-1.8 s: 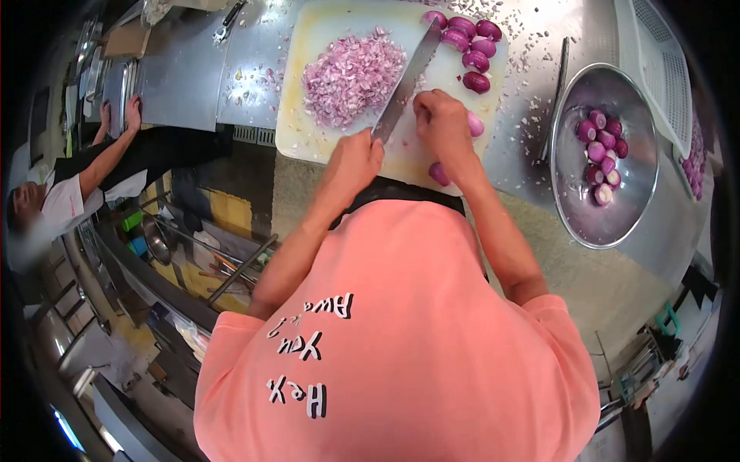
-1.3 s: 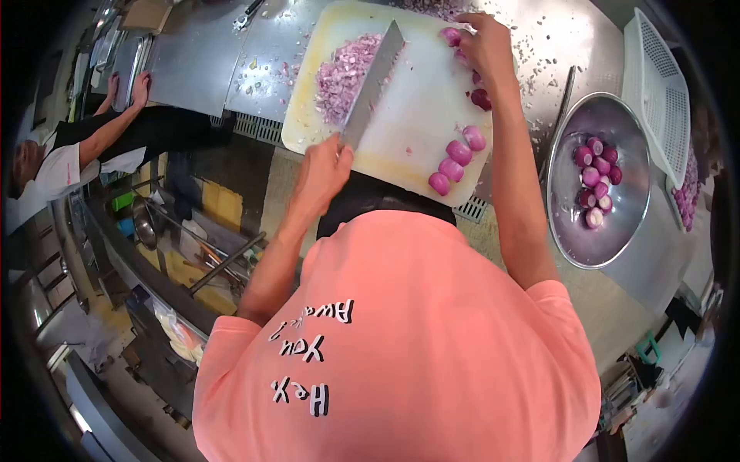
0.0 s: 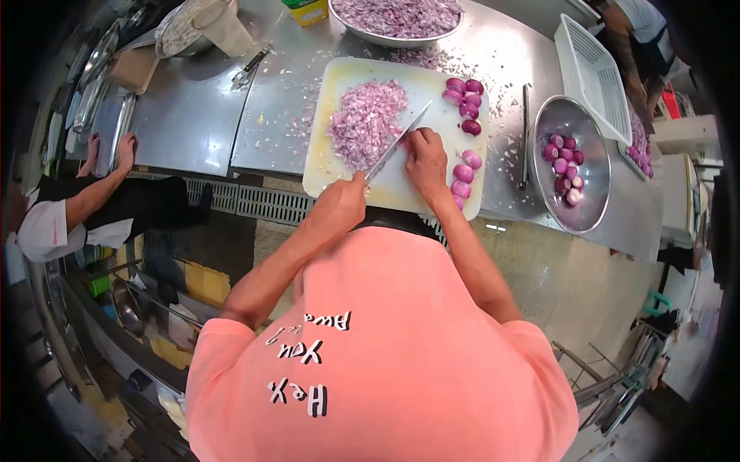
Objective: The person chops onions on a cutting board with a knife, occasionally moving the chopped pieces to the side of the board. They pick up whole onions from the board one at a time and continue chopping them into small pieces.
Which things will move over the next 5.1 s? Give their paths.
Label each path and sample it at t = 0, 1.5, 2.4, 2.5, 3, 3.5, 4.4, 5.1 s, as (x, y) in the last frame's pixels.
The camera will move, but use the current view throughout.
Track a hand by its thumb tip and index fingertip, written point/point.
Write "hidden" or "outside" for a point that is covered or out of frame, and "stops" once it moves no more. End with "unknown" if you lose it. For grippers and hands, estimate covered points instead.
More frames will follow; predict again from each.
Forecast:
large kitchen knife: (395, 143) (401, 140) (404, 142) (406, 144) (411, 153) (421, 159) (407, 151) (411, 150)
dark red onion half: (471, 127) (471, 127) (471, 127) (471, 127) (471, 127) (468, 125) (415, 145) (420, 152)
left hand: (355, 192)/(357, 184) (367, 187)/(367, 172) (379, 189)/(373, 179) (383, 191)/(377, 183) (380, 204)/(376, 195) (380, 204)/(378, 196) (374, 201)/(369, 184) (380, 201)/(374, 189)
right hand: (414, 141)/(412, 133) (421, 147)/(418, 140) (424, 149)/(418, 145) (424, 149)/(419, 145) (426, 152)/(423, 150) (471, 128)/(471, 122) (422, 148)/(420, 142) (428, 150)/(426, 147)

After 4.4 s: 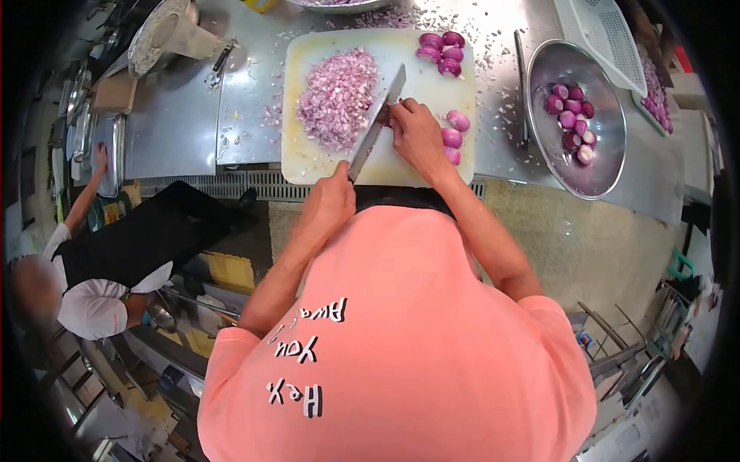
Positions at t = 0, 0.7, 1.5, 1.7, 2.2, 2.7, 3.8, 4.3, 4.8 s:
large kitchen knife: (378, 122) (382, 121) (384, 118) (387, 118) (387, 117) (389, 117) (395, 130) (363, 117) (382, 116)
pink onion half: (445, 170) (445, 170) (445, 170) (445, 170) (445, 170) (445, 170) (445, 170) (409, 154) (391, 119)
left hand: (348, 182)/(342, 164) (353, 182)/(348, 169) (354, 174)/(350, 161) (357, 177)/(354, 164) (359, 172)/(356, 159) (361, 177)/(360, 164) (361, 182)/(364, 171) (339, 174)/(337, 163) (354, 167)/(349, 156)
right hand: (395, 116)/(393, 111) (402, 118)/(399, 114) (403, 118)/(400, 113) (404, 118)/(401, 115) (408, 120)/(404, 117) (406, 130)/(402, 124) (460, 153)/(461, 143) (419, 157)/(413, 151) (403, 122)/(394, 114)

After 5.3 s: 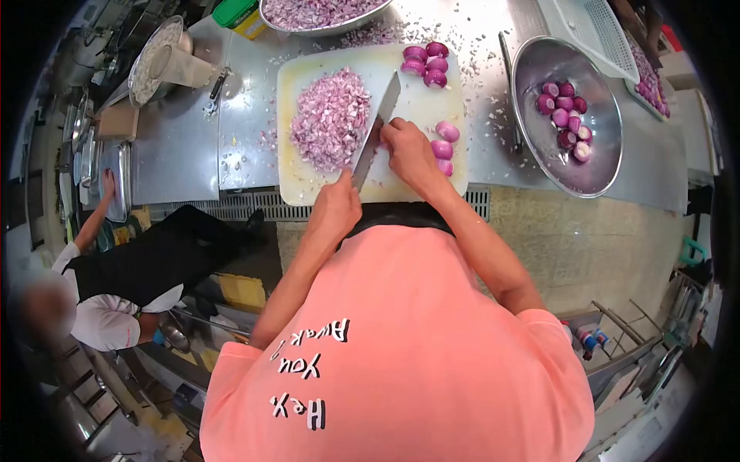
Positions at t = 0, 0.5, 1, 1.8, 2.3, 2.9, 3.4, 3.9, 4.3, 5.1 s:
large kitchen knife: (376, 131) (379, 129) (371, 123) (370, 123) (375, 122) (390, 128) (363, 121) (385, 129) (391, 129) (398, 120)
pink onion half: (444, 166) (444, 166) (444, 166) (444, 166) (444, 166) (416, 161) (393, 158) (380, 148) (385, 149) (392, 150)
left hand: (354, 185)/(349, 174) (356, 186)/(352, 173) (347, 181)/(345, 170) (349, 181)/(346, 165) (355, 176)/(350, 167) (359, 181)/(356, 169) (338, 177)/(333, 169) (349, 189)/(350, 172) (357, 183)/(357, 163) (367, 171)/(366, 161)
right hand: (396, 141)/(388, 136) (397, 140)/(390, 137) (393, 142)/(384, 134) (391, 135)/(384, 133) (391, 140)/(387, 136) (431, 147)/(428, 145) (401, 163)/(401, 154) (391, 151)/(385, 143) (395, 152)/(391, 148) (397, 154)/(396, 150)

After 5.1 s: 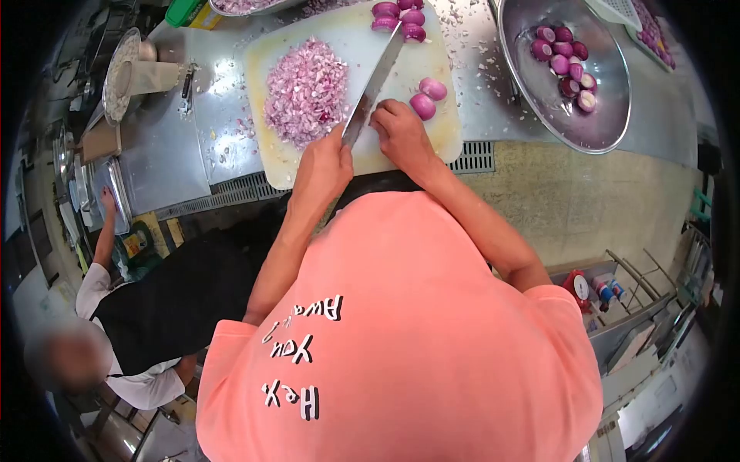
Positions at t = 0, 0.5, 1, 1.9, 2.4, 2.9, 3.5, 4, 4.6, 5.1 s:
large kitchen knife: (373, 85) (346, 82) (372, 86) (367, 93) (376, 92) (352, 104) (325, 88) (335, 96) (347, 102) (349, 105)
pink onion half: (372, 118) (358, 112) (367, 111) (364, 113) (370, 115) hidden hidden hidden hidden hidden
pink onion half: (423, 106) (423, 106) (423, 106) (423, 106) (423, 106) (421, 104) (358, 105) (351, 104) (358, 106) (363, 107)
left hand: (348, 146)/(346, 135) (329, 144)/(323, 128) (339, 146)/(339, 139) (334, 152)/(333, 142) (336, 148)/(338, 138) (317, 152)/(314, 145) (299, 153)/(296, 138) (311, 158)/(308, 140) (313, 163)/(311, 149) (314, 161)/(314, 143)
right hand: (379, 121)/(377, 117) (377, 115)/(372, 113) (378, 114)/(373, 113) (375, 120)/(372, 118) (379, 122)/(377, 121) (433, 108)/(437, 100) (367, 106)/(364, 100) (359, 102)/(353, 97) (364, 107)/(360, 103) (367, 107)/(365, 104)

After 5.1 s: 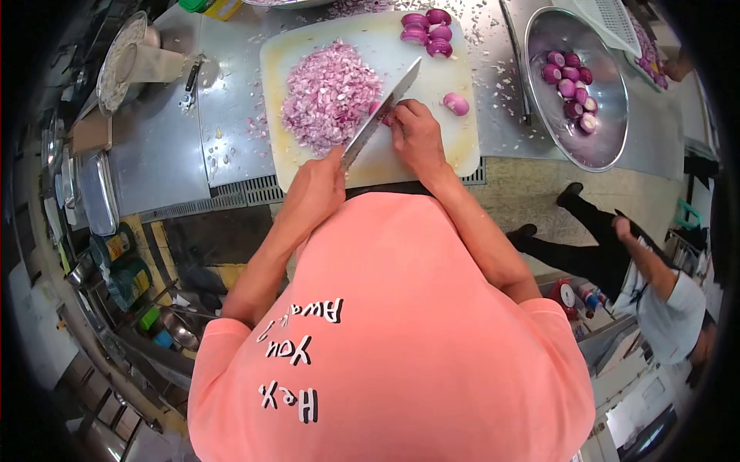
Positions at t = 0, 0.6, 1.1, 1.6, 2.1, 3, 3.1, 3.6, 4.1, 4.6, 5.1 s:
large kitchen knife: (380, 113) (372, 105) (383, 112) (369, 115) (366, 111) (383, 105) (385, 100) (390, 112) (380, 112) (387, 110) (395, 107)
pale pink onion half: (456, 104) (456, 104) (456, 104) (456, 104) (456, 104) (456, 104) (456, 104) (456, 104) (404, 113) stops
left hand: (340, 168)/(340, 149) (342, 172)/(339, 150) (353, 175)/(350, 159) (345, 181)/(342, 160) (351, 177)/(343, 156) (367, 160)/(359, 151) (367, 155)/(360, 145) (363, 173)/(358, 157) (358, 174)/(349, 152) (367, 173)/(361, 155) (371, 167)/(364, 150)
right hand: (395, 117)/(394, 113) (393, 112)/(390, 109) (398, 114)/(395, 110) (399, 116)/(396, 112) (391, 114)/(389, 111) (394, 114)/(394, 112) (401, 115)/(401, 111) (473, 107)/(473, 94) (412, 114)/(410, 104) stops

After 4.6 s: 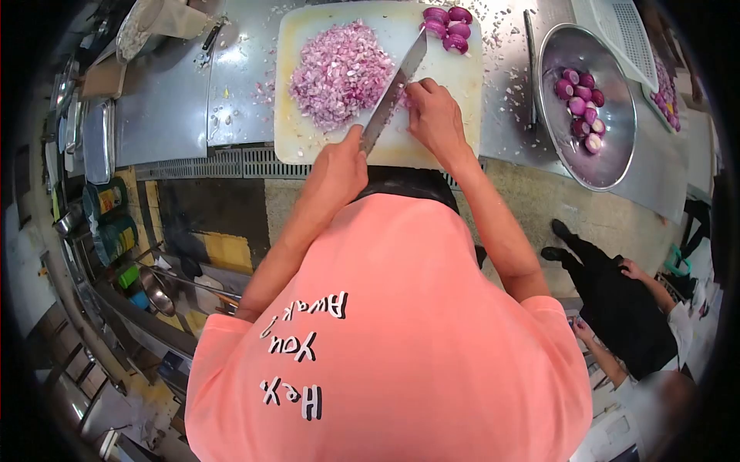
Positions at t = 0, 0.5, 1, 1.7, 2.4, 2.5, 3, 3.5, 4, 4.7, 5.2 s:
large kitchen knife: (393, 91) (402, 89) (410, 90) (405, 87) (412, 86) (413, 93) (399, 91) (410, 93) (427, 94) (390, 125) (382, 95)
purple onion half: (454, 44) (454, 44) (454, 44) (454, 44) (454, 44) (454, 44) (454, 44) (454, 44) (454, 44) (450, 45) (399, 101)
left hand: (363, 149)/(361, 131) (368, 143)/(364, 126) (377, 142)/(374, 127) (367, 136)/(367, 118) (374, 138)/(371, 129) (374, 142)/(371, 132) (365, 148)/(362, 134) (375, 150)/(371, 144) (383, 147)/(382, 140) (352, 170)/(345, 166) (359, 150)/(352, 140)
right hand: (416, 98)/(409, 87) (418, 103)/(413, 91) (421, 103)/(420, 96) (421, 99)/(416, 92) (426, 101)/(421, 97) (426, 98)/(421, 94) (414, 103)/(413, 101) (424, 106)/(419, 102) (468, 101)/(467, 96) (454, 46)/(454, 36) (411, 102)/(405, 96)

